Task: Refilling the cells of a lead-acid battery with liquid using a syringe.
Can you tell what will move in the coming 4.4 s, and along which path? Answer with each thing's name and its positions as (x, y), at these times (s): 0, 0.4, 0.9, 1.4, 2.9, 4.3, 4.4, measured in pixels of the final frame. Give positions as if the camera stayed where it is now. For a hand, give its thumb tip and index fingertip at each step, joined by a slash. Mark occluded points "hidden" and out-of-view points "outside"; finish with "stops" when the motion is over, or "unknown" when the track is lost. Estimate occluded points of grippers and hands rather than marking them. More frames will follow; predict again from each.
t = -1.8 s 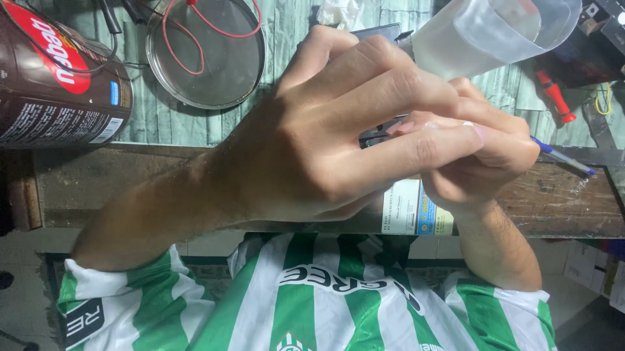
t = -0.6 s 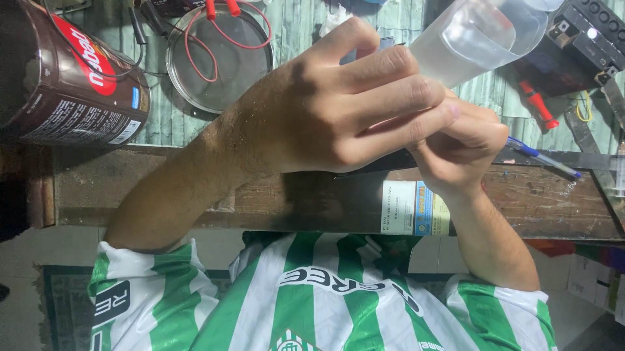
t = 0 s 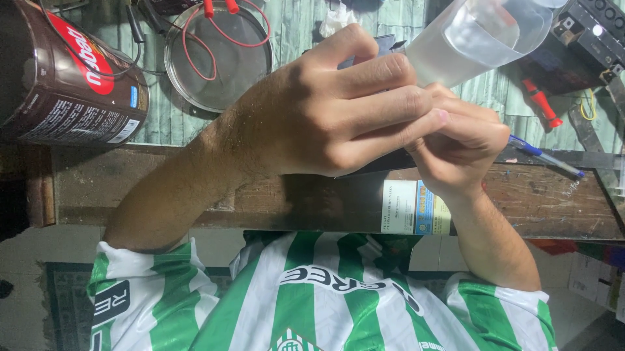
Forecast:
clear syringe with white plunger: hidden hidden hidden hidden outside (606, 11) (607, 14)
left hand: (429, 103)/(437, 102) (429, 105)/(442, 104) (432, 98)/(443, 99) (430, 98)/(438, 99) outside (606, 7)/(573, 18) (598, 6)/(570, 15)
right hand: (402, 128)/(400, 132) (401, 133)/(401, 133) (401, 130)/(402, 132) (404, 127)/(405, 131) outside (613, 8)/outside outside

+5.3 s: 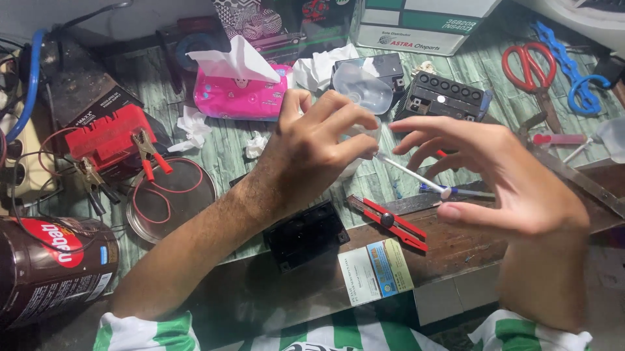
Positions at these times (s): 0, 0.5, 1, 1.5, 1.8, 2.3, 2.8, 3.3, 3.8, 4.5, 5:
clear syringe with white plunger: (383, 157) (378, 162) (395, 155) (445, 162) (421, 225) (300, 269) (300, 268) (289, 249) (286, 258) (278, 257) (280, 253)
left hand: (359, 130)/(363, 145) (348, 132)/(373, 142) (367, 152)/(381, 116) (277, 284)/(249, 213) (292, 291)/(247, 244) (292, 267)/(266, 227) stops
right hand: (435, 206)/(393, 129) (436, 211)/(379, 150) (453, 204)/(386, 138) (533, 177)/(451, 154) (474, 212)/(428, 223) (336, 301)/(312, 263) (334, 296)/(313, 263) (327, 260)/(290, 241) (323, 266)/(289, 255) (313, 260)/(282, 256) (316, 253)/(283, 250)

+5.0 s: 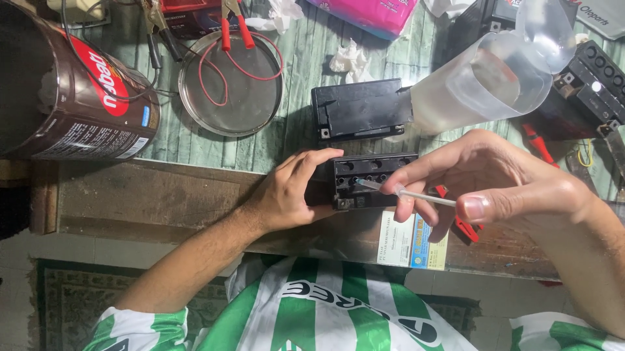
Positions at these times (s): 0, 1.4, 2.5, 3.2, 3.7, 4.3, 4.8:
clear syringe with white plunger: (398, 190) (384, 185) outside hidden hidden hidden hidden
left hand: (346, 206)/(337, 153) (346, 207)/(337, 153) (346, 208)/(330, 168) (572, 97)/outside (610, 72)/(612, 90) outside outside
right hand: (472, 209)/(391, 187) (412, 200)/(389, 193) outside (580, 123)/(557, 91) (548, 140)/(543, 96) (585, 67)/(583, 109) (574, 87)/(619, 122)

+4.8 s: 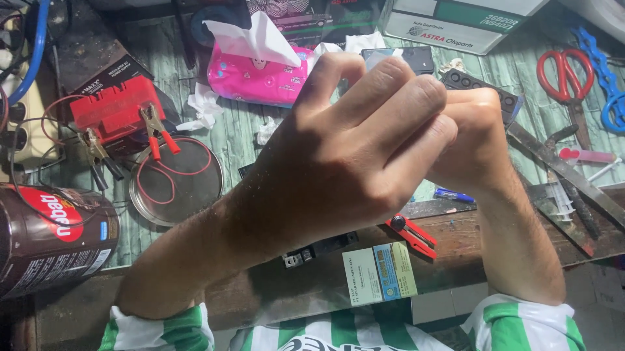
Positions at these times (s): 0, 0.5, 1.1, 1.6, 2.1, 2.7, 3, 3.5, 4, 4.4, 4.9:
clear syringe with white plunger: hidden hidden (455, 187) (480, 144) (526, 149) (419, 237) (373, 258) (353, 246) (351, 248) (304, 246) (292, 239)
left hand: (422, 94)/(408, 138) (434, 155)/(423, 188) (433, 165)/(469, 164) (318, 286)/(295, 210) (310, 266)/(277, 210) (303, 255)/(287, 211) (304, 260)/(286, 211) (303, 258)/(286, 212) (301, 261)/(286, 214) (302, 262)/(285, 213) (300, 257)/(286, 214)
right hand: (419, 125)/(452, 146) (448, 217)/(423, 172) (486, 207)/(426, 179) (624, 182)/(479, 133) outside/(541, 143) (478, 241)/(424, 236) (430, 249)/(379, 251) (404, 245)/(359, 241) (382, 227)/(354, 245) (329, 272)/(314, 245) (328, 254)/(297, 237)

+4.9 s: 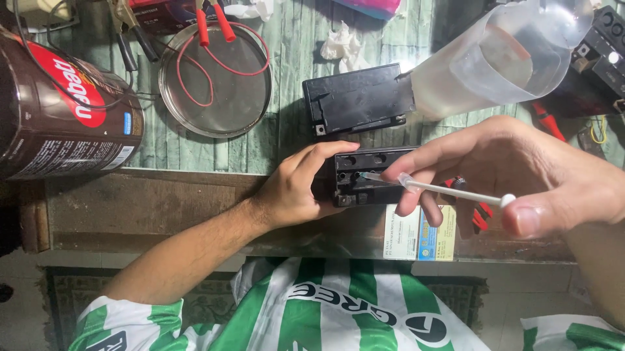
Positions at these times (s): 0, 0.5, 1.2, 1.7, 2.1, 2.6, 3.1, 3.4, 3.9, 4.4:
clear syringe with white plunger: (406, 181) (405, 183) (413, 184) (411, 183) (408, 186) (401, 185) (394, 183) (394, 181) (413, 177) outside
left hand: (356, 200)/(352, 147) (357, 202)/(351, 146) (358, 200)/(352, 146) (359, 201)/(351, 147) (357, 204)/(351, 148) (357, 206)/(350, 148) (357, 206)/(350, 147) (356, 203)/(350, 148) (358, 205)/(349, 147) (344, 232)/(310, 161)
right hand: (504, 218)/(393, 179) (510, 216)/(386, 186) (513, 209)/(391, 189) (494, 209)/(392, 187) (472, 216)/(391, 190) (448, 212)/(397, 198) (429, 205)/(399, 197) (427, 199)/(399, 194) (470, 190)/(428, 181) outside

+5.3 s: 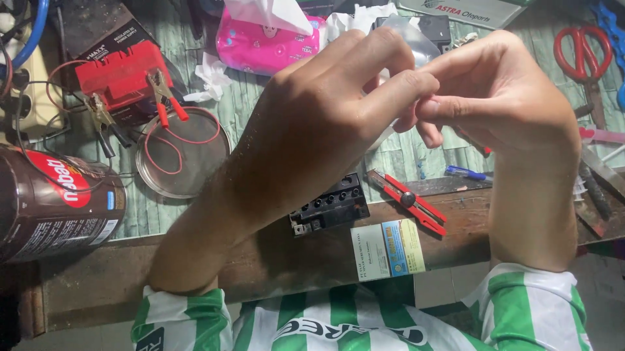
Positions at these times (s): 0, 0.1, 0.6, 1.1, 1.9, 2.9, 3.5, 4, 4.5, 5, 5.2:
clear syringe with white plunger: hidden hidden hidden (421, 101) (413, 101) (424, 99) (422, 95) (428, 109) (442, 117) (502, 97) (531, 119)
left hand: (408, 73)/(393, 102) (403, 76)/(398, 99) (400, 48)/(390, 87) (402, 38)/(388, 83) (416, 82)/(393, 93) (424, 72)/(395, 95) (417, 61)/(400, 88) (416, 64)/(412, 105) (437, 80)/(426, 111) (359, 152)/(363, 134) (318, 200)/(306, 174)
right hand: (420, 118)/(403, 107) (420, 122)/(401, 107) (414, 123)/(396, 106) (417, 110)/(402, 118) (416, 123)/(390, 95) (420, 115)/(394, 107) (413, 112)/(392, 106) (411, 107)/(395, 120) (411, 109)/(396, 121) (582, 92)/(475, 96) outside/(507, 110)

